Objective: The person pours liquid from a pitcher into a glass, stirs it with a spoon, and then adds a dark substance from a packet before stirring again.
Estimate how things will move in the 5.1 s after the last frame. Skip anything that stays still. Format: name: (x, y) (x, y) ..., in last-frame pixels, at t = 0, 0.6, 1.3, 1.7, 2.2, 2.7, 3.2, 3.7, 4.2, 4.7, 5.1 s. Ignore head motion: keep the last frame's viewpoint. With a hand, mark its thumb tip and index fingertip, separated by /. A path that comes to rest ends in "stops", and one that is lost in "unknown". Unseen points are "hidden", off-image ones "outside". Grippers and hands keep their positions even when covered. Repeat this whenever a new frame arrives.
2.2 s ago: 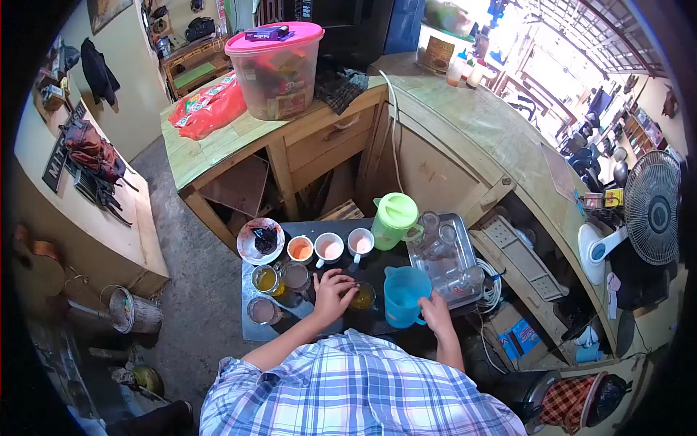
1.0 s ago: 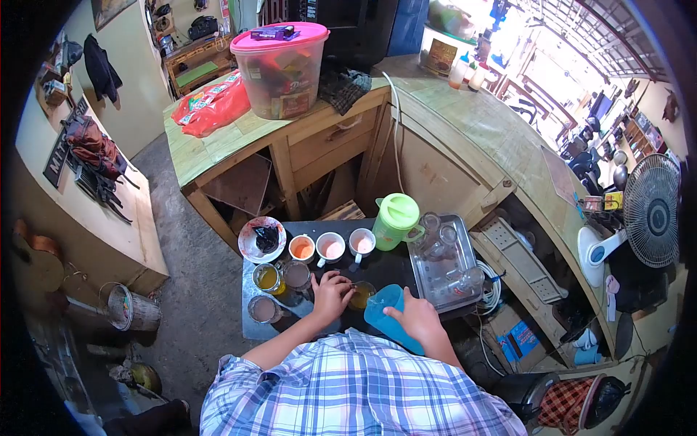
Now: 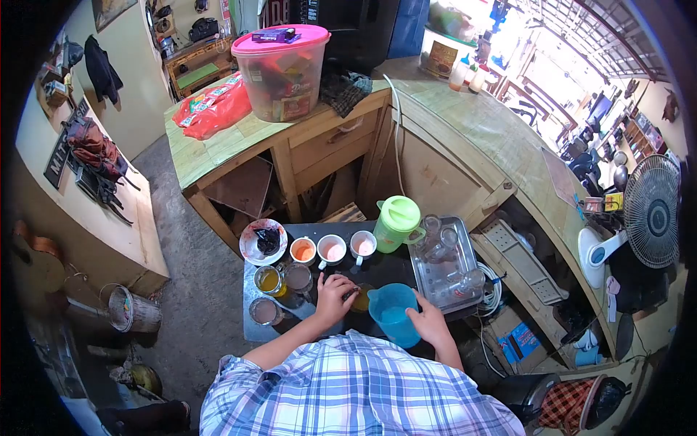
blue plastic pitcher: (395, 313) (401, 269) stops
left hand: (356, 294)/(356, 290) (359, 292)/(360, 287) (364, 303)/(367, 299) stops
right hand: (406, 312)/(416, 290) (410, 281)/(420, 264) (414, 273)/(423, 261) stops

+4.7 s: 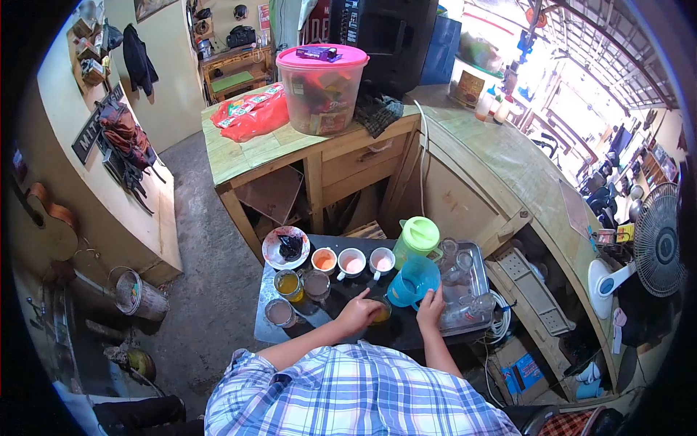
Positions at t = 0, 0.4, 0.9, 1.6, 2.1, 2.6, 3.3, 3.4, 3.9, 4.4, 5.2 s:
left hand: (377, 312)/(382, 307) (378, 311)/(380, 307) (374, 311)/(376, 306) (380, 315)/(379, 309) (378, 313)/(378, 296) (379, 329)/(384, 284) (366, 329)/(366, 286) (366, 329)/(367, 289) (368, 328)/(368, 298) stops
right hand: (429, 290)/(439, 278) (431, 290)/(439, 278) (427, 300)/(452, 289) (383, 316)/(381, 309) (382, 312)/(381, 307) (381, 311)/(382, 311) (381, 307)/(382, 306) stops

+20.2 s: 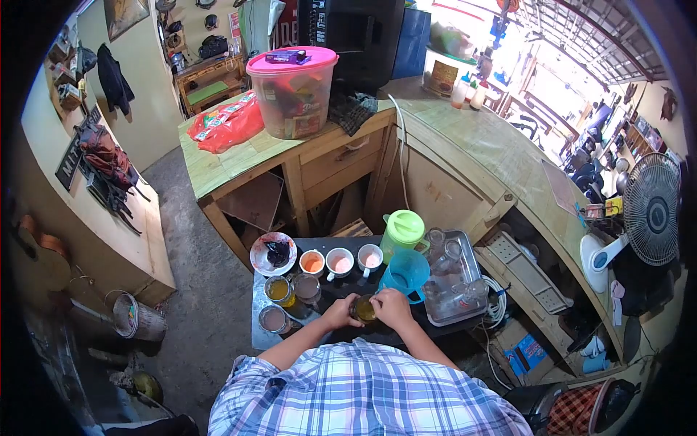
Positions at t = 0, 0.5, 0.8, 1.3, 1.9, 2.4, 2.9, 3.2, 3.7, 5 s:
blue plastic pitcher: (405, 274) (405, 274) (405, 274) (405, 274) (408, 295) (399, 317) (396, 324) (395, 323) (397, 323) (402, 299)
left hand: (362, 325)/(360, 298) (362, 327)/(357, 298) (366, 326)/(359, 285) (370, 309)/(375, 304) (370, 311)/(360, 302) (371, 324)/(366, 297) (371, 323)/(368, 295) (370, 322)/(368, 296) (369, 323)/(365, 299) (372, 324)/(359, 303)
right hand: (371, 301)/(373, 300) (373, 302)/(373, 301) (374, 304)/(373, 303) (383, 300)/(390, 276) (421, 296)/(433, 284) (396, 318)/(409, 293) (389, 312)/(408, 291) (389, 310)/(408, 290) (390, 310)/(409, 291) (414, 303)/(423, 286)

